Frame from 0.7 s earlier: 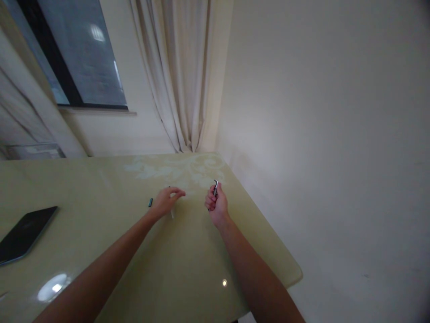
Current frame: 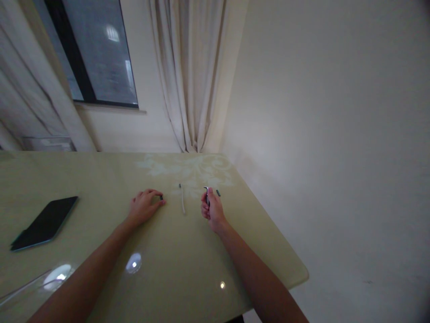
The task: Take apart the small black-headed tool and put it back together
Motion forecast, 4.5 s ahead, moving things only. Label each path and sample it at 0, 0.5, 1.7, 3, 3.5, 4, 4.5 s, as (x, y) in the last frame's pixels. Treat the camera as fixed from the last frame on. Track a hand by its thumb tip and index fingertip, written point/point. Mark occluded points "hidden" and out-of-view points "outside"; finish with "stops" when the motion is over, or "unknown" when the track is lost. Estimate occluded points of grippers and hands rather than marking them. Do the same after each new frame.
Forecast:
black and silver razor handle: (208, 196) (194, 205) (200, 210) (191, 213) (187, 216) (186, 216) (187, 213)
dark razor blade cartridge: (161, 196) (182, 213) (191, 210) (178, 213) (179, 215) (179, 215) (180, 210)
left hand: (164, 199)/(163, 196) (185, 217)/(183, 205) (182, 211)/(185, 218) (179, 219)/(182, 205) (182, 223)/(185, 209) (182, 220)/(185, 208) (183, 215)/(185, 203)
right hand: (209, 187)/(203, 200) (187, 208)/(184, 214) (190, 216)/(191, 216) (185, 215)/(183, 229) (185, 220)/(186, 228) (187, 219)/(181, 230) (187, 215)/(186, 227)

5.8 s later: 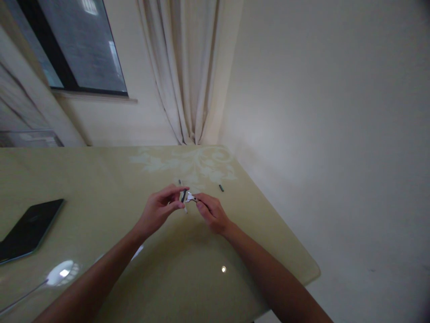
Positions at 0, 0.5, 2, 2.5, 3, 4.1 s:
left hand: (187, 203)/(188, 190) (188, 204)/(190, 189) (191, 208)/(193, 190) (188, 208)/(192, 190) (189, 211)/(192, 192) (190, 214)/(193, 195)
right hand: (197, 203)/(187, 201) (197, 205)/(186, 202) (198, 205)/(186, 199) (197, 205)/(186, 202) (197, 206)/(185, 203) (198, 201)/(196, 218)

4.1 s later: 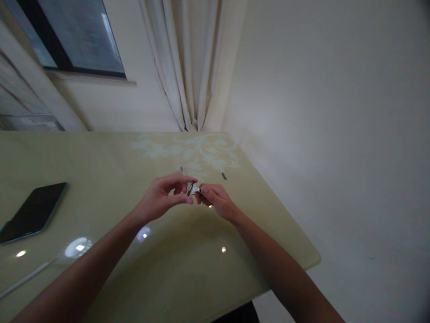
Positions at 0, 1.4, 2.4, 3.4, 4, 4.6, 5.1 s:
black and silver razor handle: (200, 193) (201, 191) (220, 172) (232, 173) (236, 178) stops
dark razor blade cartridge: (190, 188) (193, 189) (210, 165) (228, 167) stops
dark razor blade cartridge: (224, 176) (224, 176) (224, 176) (224, 176) (224, 176) (224, 176) (216, 181)
white toothbrush with dark bristles: (184, 182) (184, 182) (184, 182) (184, 182) (213, 180) (250, 165) (240, 162)
left hand: (194, 200)/(196, 182) (195, 200)/(198, 181) (188, 183)/(186, 179) (182, 200)/(197, 199) (210, 204)/(216, 204) (220, 180)/(215, 169) (206, 185)/(204, 185)
right hand: (202, 187)/(199, 204) (199, 194)/(202, 201) (211, 174)/(211, 172) (229, 173)/(229, 174) (208, 170)/(206, 183) (246, 157)/(244, 169) (232, 158)/(232, 171)

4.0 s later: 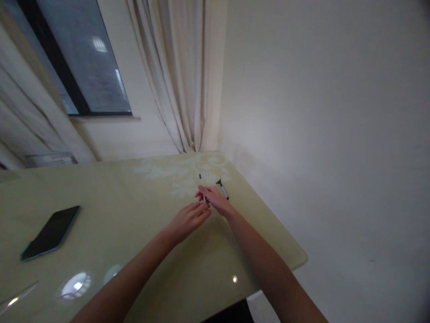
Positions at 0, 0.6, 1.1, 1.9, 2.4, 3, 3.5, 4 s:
dark razor blade cartridge: (215, 189) (215, 189) (209, 195) (197, 205) (198, 196) (194, 190) (198, 199) (199, 203)
white toothbrush with dark bristles: (204, 193) (235, 177) (226, 175) (206, 189) (207, 189) (207, 189) (206, 191) (204, 193)
left hand: (203, 217)/(209, 217) (215, 194)/(210, 185) (201, 200)/(200, 201) (200, 208)/(198, 205) (201, 203)/(200, 193) (199, 197)/(195, 190) (201, 204)/(201, 198) (204, 211)/(204, 204)
right hand: (200, 185)/(200, 198) (234, 170)/(234, 182) (221, 173)/(223, 184) (202, 193)/(202, 200) (198, 192)/(201, 200) (199, 194)/(202, 198) (200, 198)/(204, 201) (199, 202)/(201, 204)

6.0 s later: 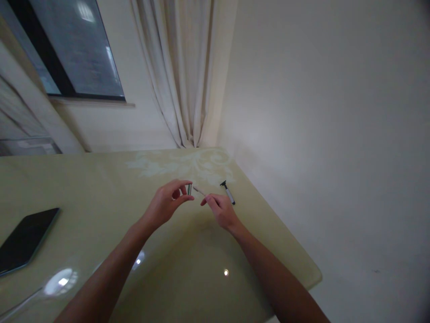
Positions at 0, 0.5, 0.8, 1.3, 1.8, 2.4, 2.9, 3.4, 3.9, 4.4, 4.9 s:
right hand: (204, 197)/(199, 208) (206, 195)/(201, 208) (205, 196)/(201, 208) (205, 197)/(201, 209) (205, 197)/(202, 209) (205, 198)/(202, 210) (207, 195)/(205, 208) (207, 195)/(210, 209) (207, 196)/(209, 210) (208, 194)/(211, 207) (208, 194)/(214, 207)

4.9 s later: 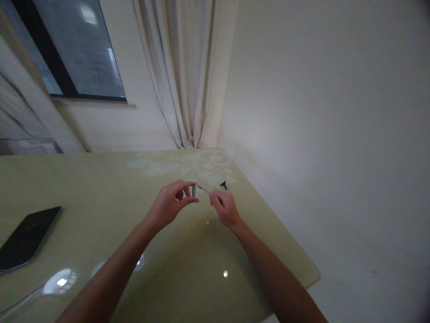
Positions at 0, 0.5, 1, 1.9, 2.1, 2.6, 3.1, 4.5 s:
white toothbrush with dark bristles: (210, 194) (209, 193) (207, 197) (210, 194) (208, 195) (207, 198) (204, 201) (204, 202)

